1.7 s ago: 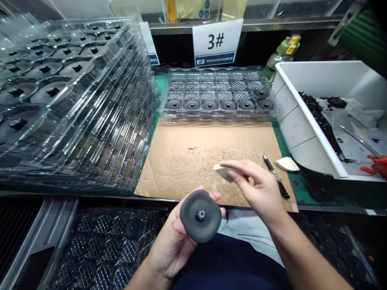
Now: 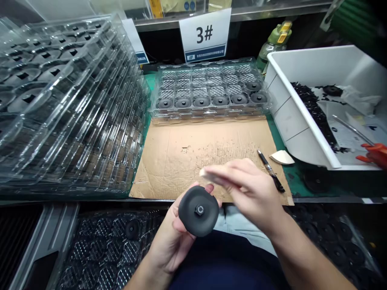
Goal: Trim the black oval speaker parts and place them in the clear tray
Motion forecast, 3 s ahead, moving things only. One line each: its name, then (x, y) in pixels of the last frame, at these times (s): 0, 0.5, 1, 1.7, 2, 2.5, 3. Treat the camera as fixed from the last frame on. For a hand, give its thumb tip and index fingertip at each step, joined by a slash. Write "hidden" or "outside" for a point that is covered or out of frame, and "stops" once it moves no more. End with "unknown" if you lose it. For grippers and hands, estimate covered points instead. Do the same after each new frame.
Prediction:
black oval speaker part: (199, 211) (196, 201) (195, 214) (193, 240) (202, 244) (205, 237) (205, 258)
cream wedge-shaped sponge: (207, 174) (234, 188) hidden (215, 186) stops
left hand: (191, 213)/(202, 186) (188, 210)/(192, 181) unknown
right hand: (219, 184)/(203, 182) (228, 193)/(218, 181) (209, 241)/(187, 223) (226, 184)/(218, 176) (228, 197)/(219, 191) (226, 243)/(220, 229) (216, 274)/(213, 264)

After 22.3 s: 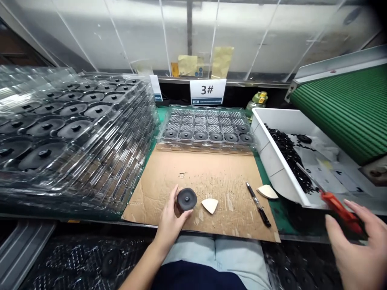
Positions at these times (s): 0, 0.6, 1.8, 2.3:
black oval speaker part: (187, 199) (178, 228) (153, 217) (173, 214)
left hand: (190, 208)/(177, 185) (174, 248)/(167, 206) (145, 224)/(156, 201) (165, 215)/(174, 202)

